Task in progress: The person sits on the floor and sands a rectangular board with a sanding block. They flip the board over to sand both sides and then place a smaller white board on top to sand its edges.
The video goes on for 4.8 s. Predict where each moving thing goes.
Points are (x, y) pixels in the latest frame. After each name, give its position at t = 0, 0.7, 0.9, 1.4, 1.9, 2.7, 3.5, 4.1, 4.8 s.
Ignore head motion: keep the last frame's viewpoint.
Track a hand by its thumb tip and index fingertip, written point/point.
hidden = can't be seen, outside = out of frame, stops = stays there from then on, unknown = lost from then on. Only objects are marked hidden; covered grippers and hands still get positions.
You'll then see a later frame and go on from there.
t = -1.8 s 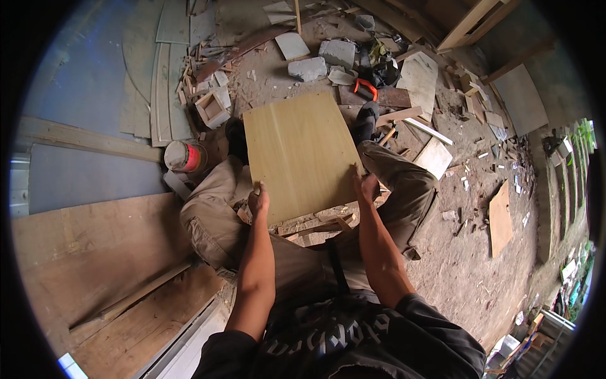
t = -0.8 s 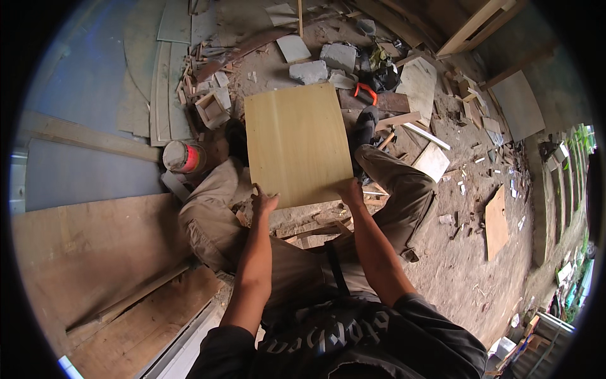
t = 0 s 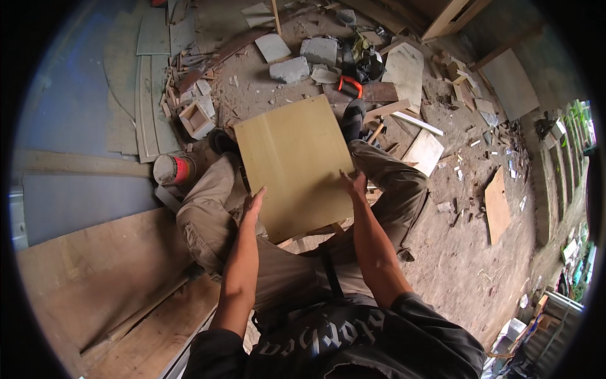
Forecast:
white panel assembly with wooden side piece: (268, 34) (268, 34) (268, 34) (268, 34) (268, 34) (251, 33) (265, 6) (317, 110) (316, 89)
left hand: (258, 193)/(250, 198) (268, 178)/(247, 164) (266, 162)/(250, 148) (267, 164)/(252, 150) (255, 141)/(241, 131) (257, 151)/(246, 144) (252, 148)/(242, 137) (300, 162)/(292, 161) (309, 137)/(291, 128)
right hand: (331, 175)/(342, 170) (296, 181)/(308, 158) (293, 165)/(303, 144) (295, 162)/(303, 143) (282, 106)/(288, 88) (259, 8)/outside outside (354, 59)/(360, 58) (348, 56)/(355, 51)

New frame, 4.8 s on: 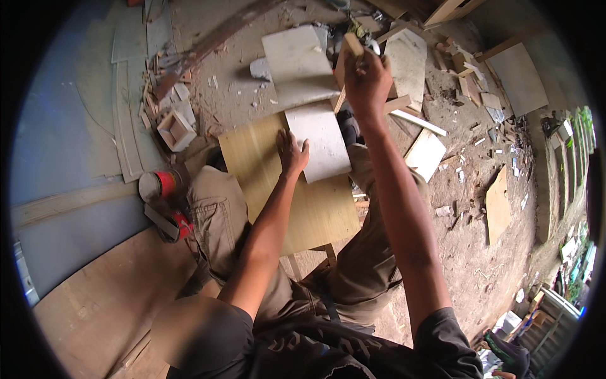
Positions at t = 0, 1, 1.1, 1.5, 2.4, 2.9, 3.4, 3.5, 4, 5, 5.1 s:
left hand: (310, 144)/(290, 132) (305, 153)/(287, 138) stops
right hand: (352, 60)/(362, 53) (331, 136)/(338, 132) (330, 137)/(337, 130) (327, 139)/(330, 128) (323, 140)/(328, 127) (328, 140)/(331, 130) (330, 140)/(333, 130) (330, 141)/(334, 131) (331, 140)/(336, 131) (327, 138)/(334, 133) (326, 139)/(333, 142)

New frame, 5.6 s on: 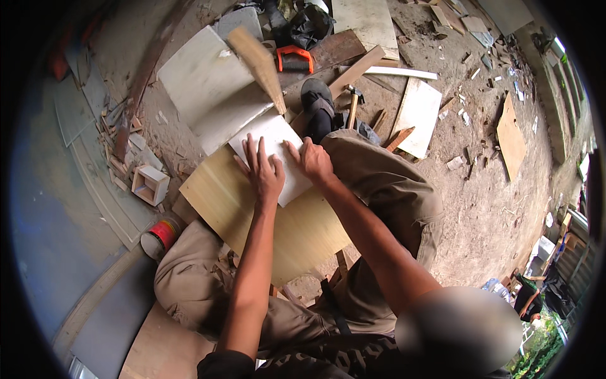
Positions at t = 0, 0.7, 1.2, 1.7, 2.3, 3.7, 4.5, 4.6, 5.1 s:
white panel assembly with wooden side piece: (250, 123) (249, 134) (249, 131) (251, 133) (251, 134) hidden (251, 141) (260, 135) (261, 135)
black plastic bag: (364, 132) (364, 132) (364, 132) (362, 134) (347, 128) (353, 128) (352, 130) (364, 129) (367, 130)
right hand: (287, 146)/(305, 149) (287, 148)/(304, 151) (346, 122)/(354, 123) (346, 133)/(350, 131) (355, 117)/(358, 124) (348, 128)/(350, 128) (344, 136)/(348, 135) (347, 138)/(351, 137) (348, 142)/(350, 143)

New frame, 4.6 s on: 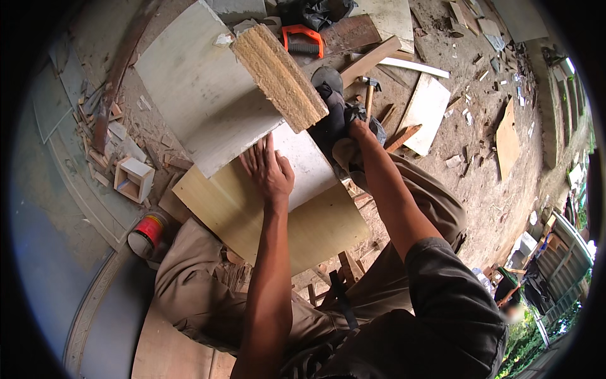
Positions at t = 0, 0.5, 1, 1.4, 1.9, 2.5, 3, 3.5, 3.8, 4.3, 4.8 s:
white panel assembly with wooden side piece: (259, 133) (261, 133) (261, 135) (252, 140) (249, 138) (258, 124) (256, 129) (254, 133) (250, 138) (251, 127) (271, 122)
black plastic bag: (365, 121) (366, 121) (365, 122) (359, 122) (343, 111) (355, 97) (352, 101) (350, 102) (350, 102) (336, 109) (336, 109)
right hand: (344, 128)/(347, 126) (343, 131)/(345, 132) (340, 137)/(341, 135) (340, 137)/(341, 137) (339, 110)/(335, 110) (347, 108)/(347, 99) (340, 116)/(343, 109) (336, 119)/(342, 112) (337, 122)/(344, 113) (336, 133)/(335, 130) (282, 153)/(282, 147)

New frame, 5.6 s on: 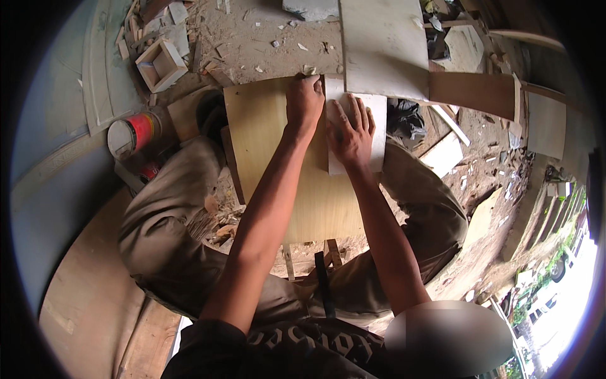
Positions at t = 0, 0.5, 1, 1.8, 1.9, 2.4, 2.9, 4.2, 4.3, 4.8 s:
small metal nail: (319, 80) (322, 86) (319, 92) (322, 155) (323, 157) (324, 168) (285, 131) (271, 105) (270, 105) (264, 104)
left hand: (320, 81)/(318, 76) (321, 91)/(320, 87) (321, 96)/(322, 86) (322, 163)/(323, 157) (323, 166)/(325, 157) (322, 182)/(327, 164) (283, 152)/(285, 135) (267, 121)/(268, 102) (267, 121)/(267, 103) (261, 120)/(262, 102)

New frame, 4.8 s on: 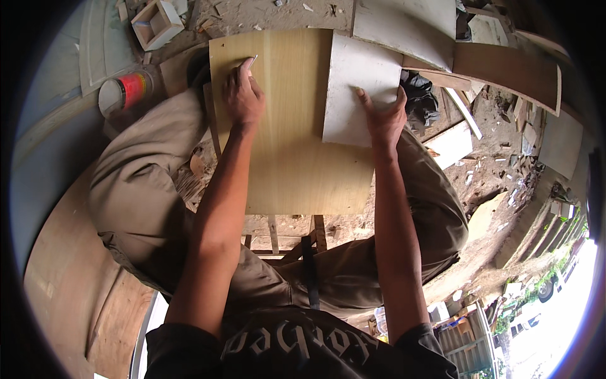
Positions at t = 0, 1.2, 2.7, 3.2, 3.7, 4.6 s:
white panel assembly with wooden side piece: (381, 49) (371, 39) (384, 45) (382, 55) (381, 59) (341, 35)
small metal nail: (254, 60) hidden (271, 38) (277, 40) (275, 42) (295, 67)
left hand: (249, 76)/(252, 57) (306, 137)/(304, 132) (269, 44)/(267, 41) (274, 47)/(271, 40) (273, 47)/(271, 41) (300, 78)/(294, 75)
right hand: (357, 93)/(399, 88) (370, 83)/(386, 90) (372, 82)/(398, 73) (372, 85)/(393, 77) (372, 85)/(391, 73) (363, 102)/(376, 95)

